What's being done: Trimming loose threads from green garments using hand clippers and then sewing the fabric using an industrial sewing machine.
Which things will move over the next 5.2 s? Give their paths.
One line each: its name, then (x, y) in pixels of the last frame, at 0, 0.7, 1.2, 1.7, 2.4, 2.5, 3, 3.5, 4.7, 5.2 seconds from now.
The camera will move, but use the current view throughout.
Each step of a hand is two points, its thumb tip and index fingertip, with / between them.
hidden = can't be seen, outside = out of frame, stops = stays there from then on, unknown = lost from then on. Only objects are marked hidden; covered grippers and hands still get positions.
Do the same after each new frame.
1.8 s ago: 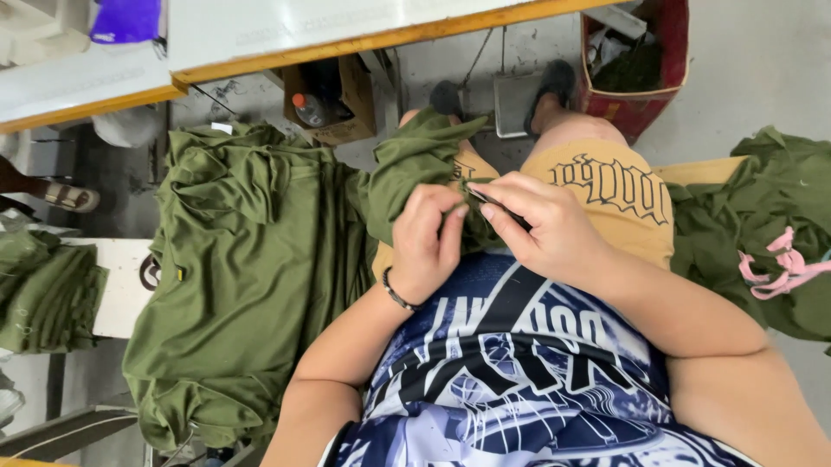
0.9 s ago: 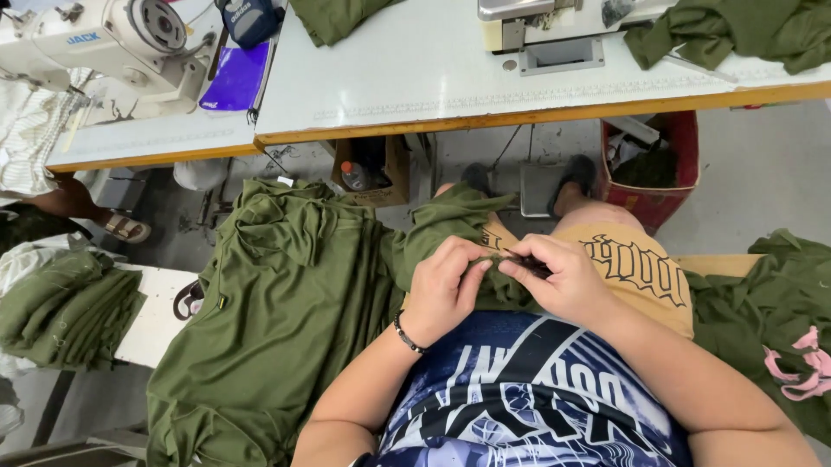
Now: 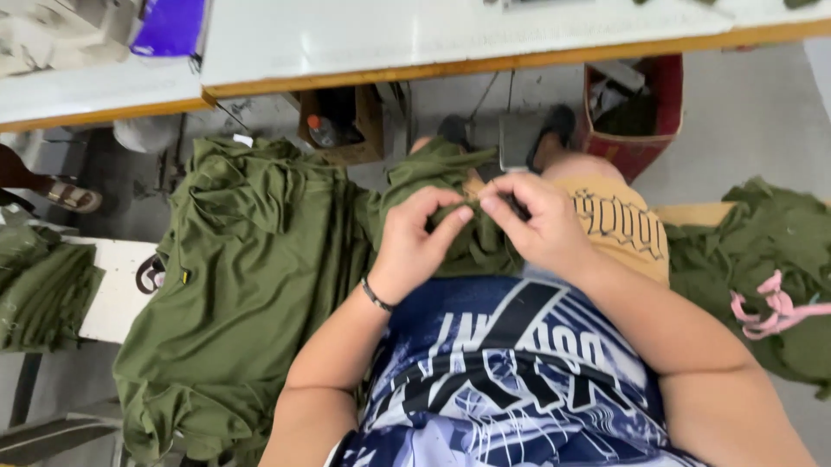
olive green garment: (439, 201) (434, 191) (435, 185) (426, 194) (424, 193) (427, 195) (437, 189) (433, 189) (434, 187) (430, 193)
black thread clippers: (513, 205) (500, 219) (507, 217) hidden hidden hidden (503, 226) (501, 221) (502, 216) (529, 209)
left hand: (467, 213)/(463, 207) (458, 198)/(463, 195) (468, 207)/(468, 203) (478, 216)/(473, 214) (476, 213)/(474, 216) (477, 215)/(475, 216) (464, 203)/(472, 204) (467, 204)/(473, 204) (467, 204)/(472, 204) (460, 205)/(469, 205)
right hand: (487, 197)/(483, 192) (489, 213)/(479, 199) (492, 211)/(478, 200) (491, 218)/(490, 214) (494, 215)/(484, 205) (492, 210)/(486, 204) (499, 210)/(482, 207) (502, 206)/(483, 205) (495, 211)/(481, 206) (498, 208)/(487, 189)

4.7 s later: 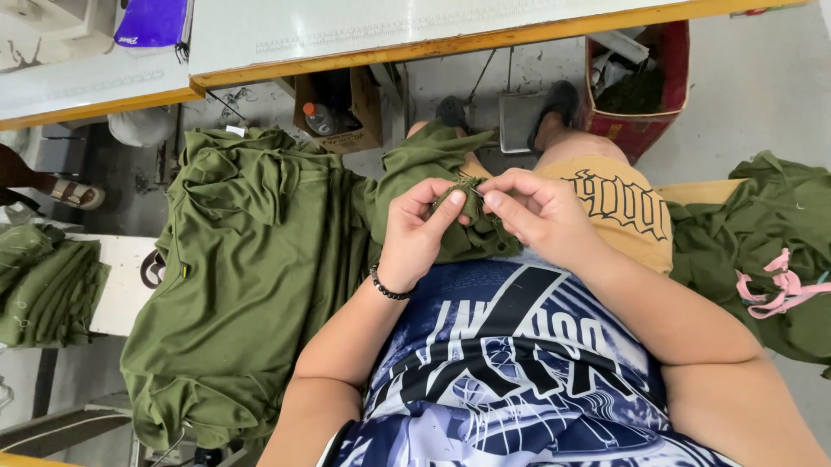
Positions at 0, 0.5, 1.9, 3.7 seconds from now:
olive green garment: (428, 175) (425, 181) (449, 202) (413, 192)
black thread clippers: (500, 202) (527, 194) (642, 145) hidden
left hand: (463, 191)/(468, 191) (456, 192)/(465, 192) (484, 212)/(454, 218) (371, 148)/(345, 173)
right hand: (492, 198)/(478, 193) (495, 194)/(484, 175) (606, 134)/(595, 153) unknown

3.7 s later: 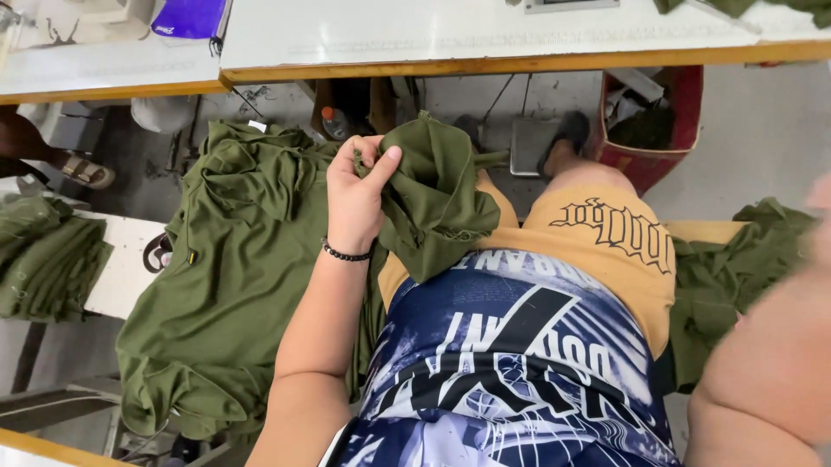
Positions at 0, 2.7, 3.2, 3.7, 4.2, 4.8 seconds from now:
olive green garment: (431, 195) (408, 213) (421, 213) (439, 209) (461, 217) (469, 223)
black thread clippers: hidden hidden (562, 149) (606, 89) (562, 153) (648, 77)
left hand: (395, 149)/(368, 170) (473, 121)/(450, 119) (458, 145)/(450, 136) (475, 146)/(480, 126) (488, 155)/(487, 127) (492, 172)/(499, 172)

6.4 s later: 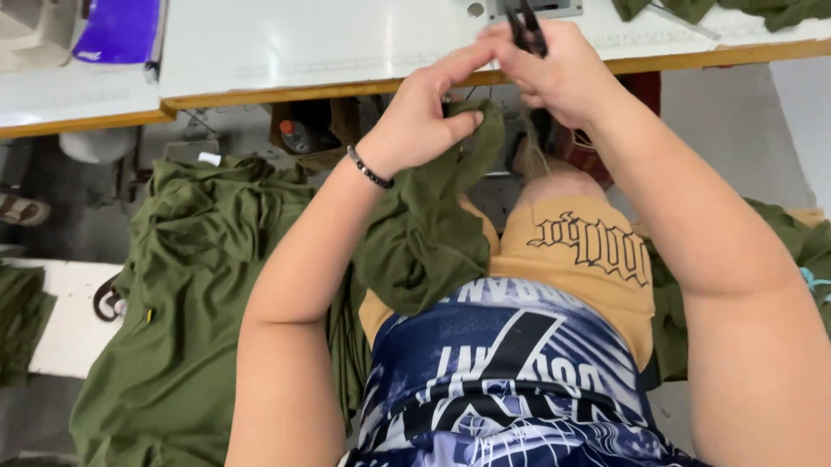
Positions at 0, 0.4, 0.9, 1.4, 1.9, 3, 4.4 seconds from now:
olive green garment: (426, 221) (427, 169) (444, 187) (449, 171) (418, 180) outside outside
black thread clippers: (526, 32) (535, 18) (542, 7) (545, 29) (611, 8) outside outside
left hand: (469, 117)/(505, 46) (490, 3)/outside (505, 65)/(537, 35) (480, 43)/(486, 23) (456, 209)/(432, 199) outside outside
right hand: (495, 51)/(483, 61) outside (533, 3)/outside (545, 14)/(534, 18) (593, 16)/(600, 5) (465, 27)/(473, 3) outside

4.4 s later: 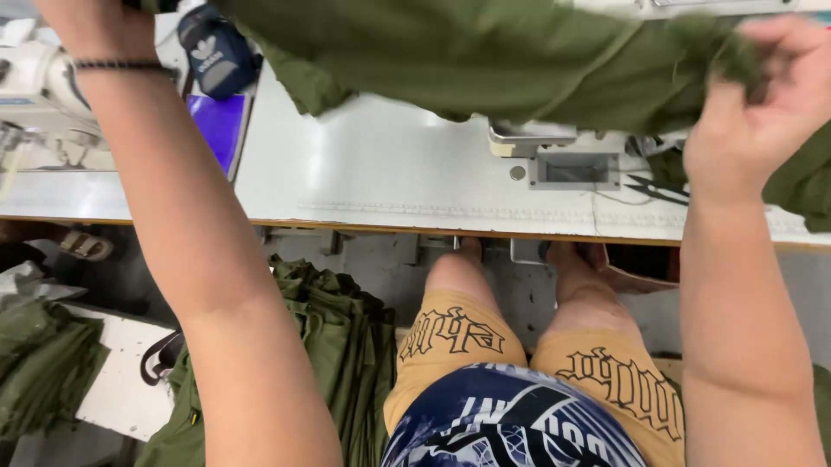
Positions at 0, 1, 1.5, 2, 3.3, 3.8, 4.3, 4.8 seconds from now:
olive green garment: (480, 58) (405, 140) (466, 166) (483, 160) (431, 136) (442, 131) (448, 118) (454, 121)
left hand: (286, 112)/(289, 108) (324, 77)/(326, 79) (358, 192)/(359, 165) (330, 106)/(326, 107) (527, 103)/(508, 94) (526, 131)/(494, 101) (396, 119)/(408, 100) (550, 114)/(550, 139)
right hand: (722, 55)/(740, 47) (572, 210)/(569, 202) (600, 161)/(596, 153) (626, 144)/(615, 145) (545, 185)/(546, 176) (550, 187)/(557, 147) (545, 183)/(553, 145) (534, 206)/(574, 144)

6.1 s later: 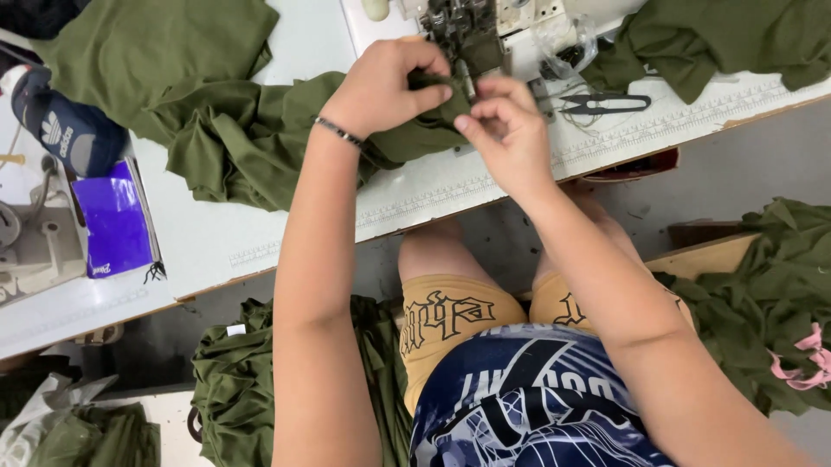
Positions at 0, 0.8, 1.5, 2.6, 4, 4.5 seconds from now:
olive green garment: (292, 136) (309, 134) (312, 138) (304, 141) (299, 144) (291, 143)
left hand: (443, 93)/(441, 85) (445, 141)/(449, 133) (442, 137)/(446, 146) (415, 176)/(446, 183) (443, 162)/(439, 163) (454, 178)/(438, 173)
right hand: (460, 124)/(469, 121) (461, 132)/(490, 117) (467, 148)/(498, 133) (468, 168)/(496, 183) (475, 163)/(498, 160) (476, 174)/(467, 192)

